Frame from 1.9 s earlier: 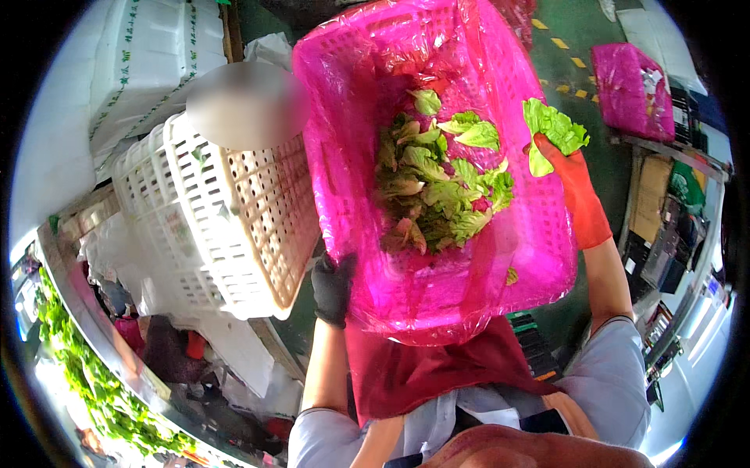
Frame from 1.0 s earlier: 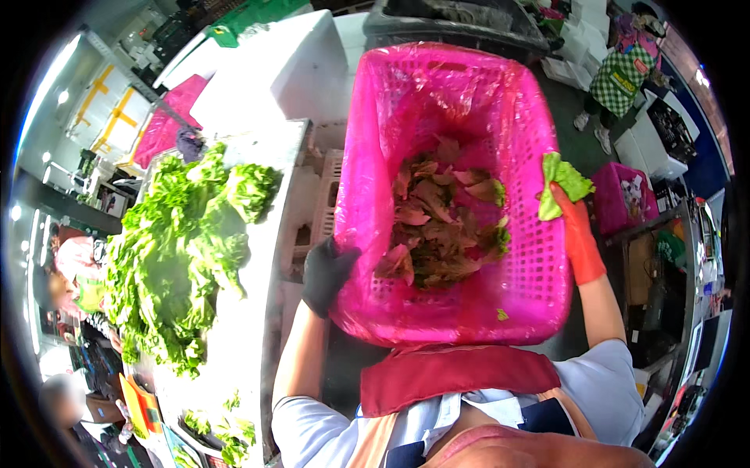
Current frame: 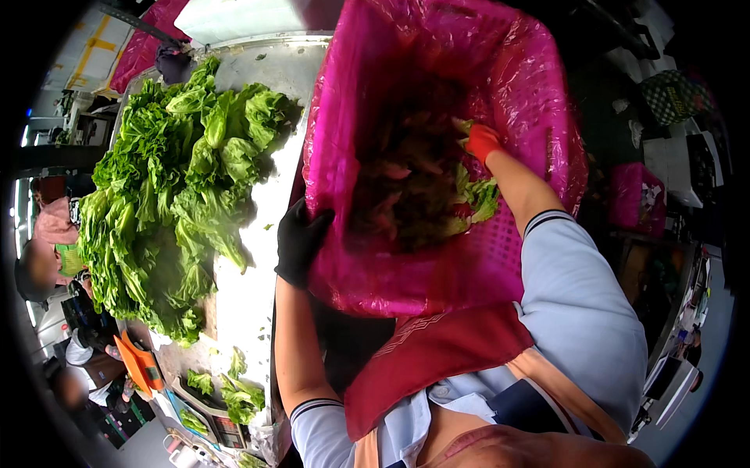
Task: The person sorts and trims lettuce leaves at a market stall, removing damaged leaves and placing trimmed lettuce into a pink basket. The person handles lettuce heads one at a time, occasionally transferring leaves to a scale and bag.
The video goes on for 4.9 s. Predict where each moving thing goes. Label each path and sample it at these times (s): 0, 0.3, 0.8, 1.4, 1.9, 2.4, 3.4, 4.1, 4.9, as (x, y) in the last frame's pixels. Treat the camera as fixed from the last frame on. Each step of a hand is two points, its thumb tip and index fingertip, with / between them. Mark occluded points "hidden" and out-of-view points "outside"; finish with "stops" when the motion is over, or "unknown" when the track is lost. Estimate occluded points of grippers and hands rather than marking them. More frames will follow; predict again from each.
pink plastic-lined basket: (443, 158) (436, 156) (429, 139) (411, 176) (403, 178) (402, 120) (285, 223) stops
small handful of lettuce leaves: (464, 129) (451, 114) hidden hidden hidden hidden hidden hidden hidden
bunch of loose lettuce leaves: (241, 395) (241, 395) (241, 395) (241, 395) (241, 395) (241, 395) (219, 363) (215, 351) (172, 315)
left hand: (330, 212)/(325, 200) (325, 210)/(319, 198) (304, 205)/(303, 189) (314, 199)/(314, 190) (288, 260)/(276, 233) (254, 339)/(243, 331) (224, 350)/(211, 349) (215, 340)/(208, 336) (197, 345)/(183, 333)
right hand: (460, 135)/(458, 126) (439, 117)/(445, 115) (352, 164)/(357, 159) (395, 93)/(385, 90) (382, 182)/(384, 175) (404, 100)/(410, 89) (229, 323)/(223, 316) (224, 322)/(225, 305) (189, 269)/(187, 259)

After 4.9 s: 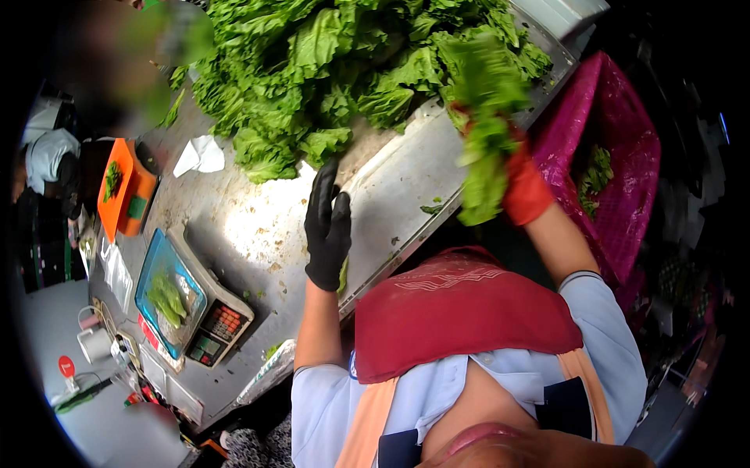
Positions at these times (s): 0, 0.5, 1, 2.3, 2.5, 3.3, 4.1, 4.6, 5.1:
small lettuce head: (456, 104) (456, 104) (419, 114) (300, 190) (281, 210) (276, 198) stops
long lettuce head: hidden hidden hidden (317, 43) (311, 54) (353, 169) stops
left hand: (347, 201)/(337, 169) (343, 254)/(339, 232) (432, 170)/(430, 144) (329, 208)/(301, 195) (305, 223)/(266, 221) (380, 193)/(390, 170) (382, 198)/(390, 175) (385, 198)/(383, 179) (389, 182)/(376, 171)
right hand: (500, 111)/(464, 101) (559, 117)/(564, 94) (441, 144)/(430, 140) (367, 64)/(354, 46) (333, 30)/(319, 24) (400, 159)/(393, 142) (406, 173)/(394, 158) (405, 170)/(405, 166) (407, 161)/(400, 169)

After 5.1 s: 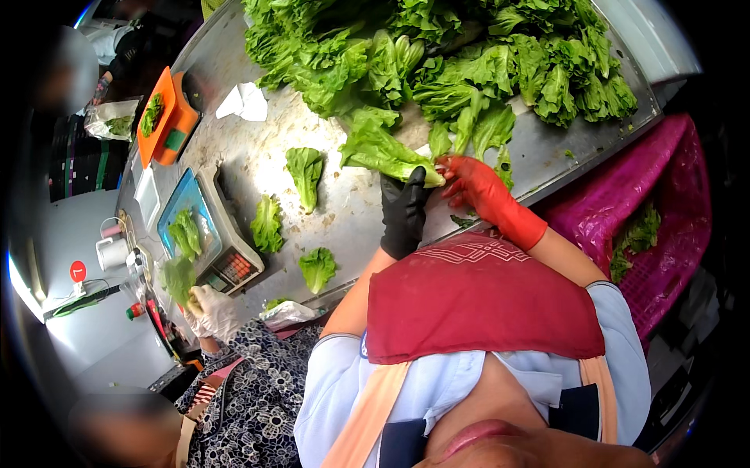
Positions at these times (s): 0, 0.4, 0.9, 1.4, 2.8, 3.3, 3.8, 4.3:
long lettuce head: (387, 154) (389, 146) (289, 169) (278, 170) hidden hidden hidden hidden
small leafy lettuce head: (445, 98) (445, 98) (442, 94) (418, 149) (424, 164) (420, 162) (412, 152) (398, 157)
left hand: (426, 181)/(416, 165) (419, 200)/(416, 175) (316, 184)/(281, 174) (407, 179)/(405, 148) (413, 186)/(414, 173) (422, 192)/(415, 172) (385, 169)/(408, 157) (411, 196)/(422, 170)
right hand: (452, 164)/(443, 167) (435, 185)/(433, 200) (467, 108)/(458, 80) (449, 161)/(438, 138) (452, 154)/(449, 154) (457, 166)/(444, 148) (455, 155)/(441, 163) (438, 171)/(435, 189)

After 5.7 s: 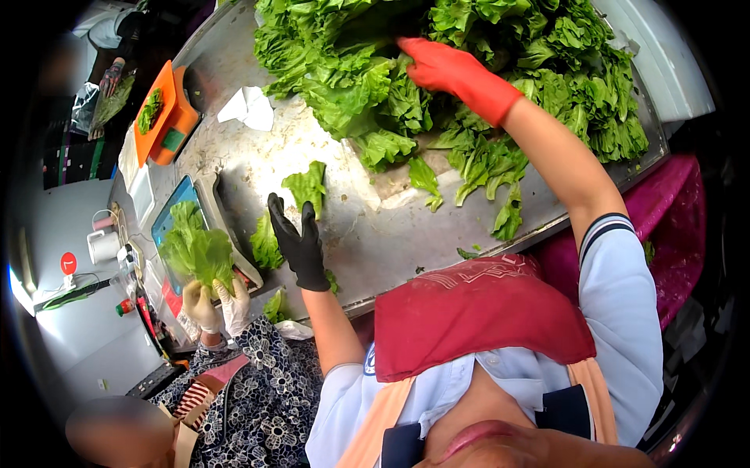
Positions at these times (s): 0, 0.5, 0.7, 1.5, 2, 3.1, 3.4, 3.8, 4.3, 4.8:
ruffled lettuce head: (404, 99) (419, 114) (427, 151) (405, 169) (409, 172) (405, 177) (390, 181) (407, 178) (396, 177) (303, 180)
pale-stemmed lettuce head: (460, 119) (460, 119) (460, 119) (460, 119) (460, 119) (460, 119) (460, 119) (460, 119) (460, 119) (427, 123)
left hand: (305, 210)/(279, 197) (448, 210)/(457, 189) (458, 204)/(457, 173) (411, 188)/(415, 168) (422, 201)/(423, 186) (428, 207)/(437, 185) (400, 199)/(407, 182) (423, 211)/(423, 193) (414, 214)/(418, 193) (314, 212)/(287, 197)
right hand: (411, 65)/(398, 41) (458, 126)/(458, 108) (472, 158)/(465, 151) (470, 183)/(457, 174) (456, 193)/(448, 183) (448, 195)/(445, 178) (461, 175)/(447, 174) (450, 189)/(444, 179) (429, 222)/(441, 225) (455, 125)/(464, 113)

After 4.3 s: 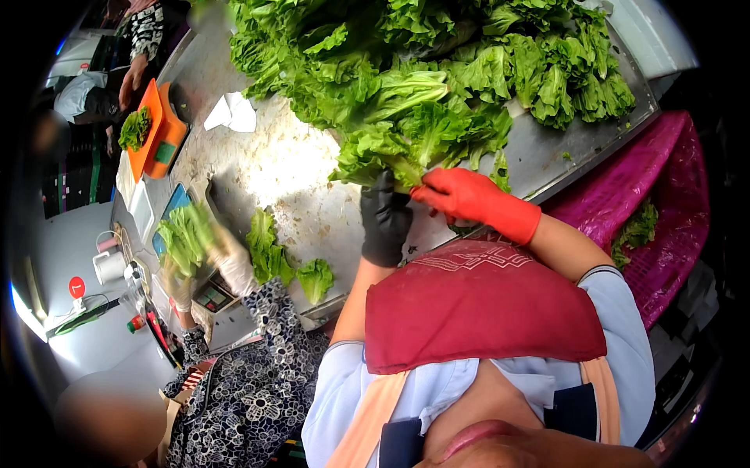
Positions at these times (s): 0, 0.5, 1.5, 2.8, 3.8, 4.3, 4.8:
ruffled lettuce head: (377, 158) (287, 172) hidden hidden hidden hidden hidden
pale-stemmed lettuce head: (409, 91) (398, 100) (389, 134) (386, 145) (388, 157) (368, 166) (288, 180)
left hand: (399, 193)/(401, 171) (299, 201)/(272, 191) (379, 176)/(388, 154) (410, 183)/(413, 154) (419, 190)/(421, 173) (381, 184)/(401, 166) (302, 206)/(300, 189)
right hand: (414, 199)/(428, 202) (431, 100)/(440, 88) (443, 161)/(434, 165) (445, 161)/(438, 207) (444, 166)/(432, 168) (420, 191)/(412, 178) (429, 85)/(426, 65)

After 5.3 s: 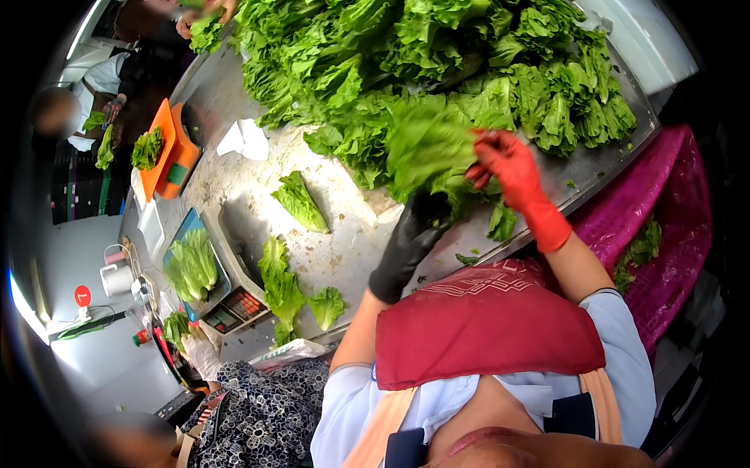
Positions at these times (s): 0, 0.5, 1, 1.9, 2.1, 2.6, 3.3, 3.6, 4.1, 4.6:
broad lettuce head: (428, 146) (397, 200) (409, 171) (336, 198) (303, 206) (329, 229) stops
leafy lettuce head: hidden hidden (495, 102) (495, 102) (495, 102) (502, 83) (429, 174) (429, 178) (426, 181) (433, 180)
left hand: (438, 225)/(435, 193) (414, 223)/(413, 195) (424, 224)/(442, 208) (369, 225)/(369, 211) (314, 231)/(298, 219) (436, 224)/(435, 196) (445, 217)/(457, 199) (442, 222)/(443, 197) (408, 199)/(415, 181) (433, 232)/(445, 199)
right hand: (480, 146)/(471, 134) (459, 182)/(454, 159) (457, 191)/(447, 201) (438, 218)/(441, 222) (472, 147)/(463, 135) (538, 103)/(517, 65) (464, 191)/(463, 177) (466, 187)/(464, 181) (485, 166)/(467, 157) (472, 191)/(460, 185)

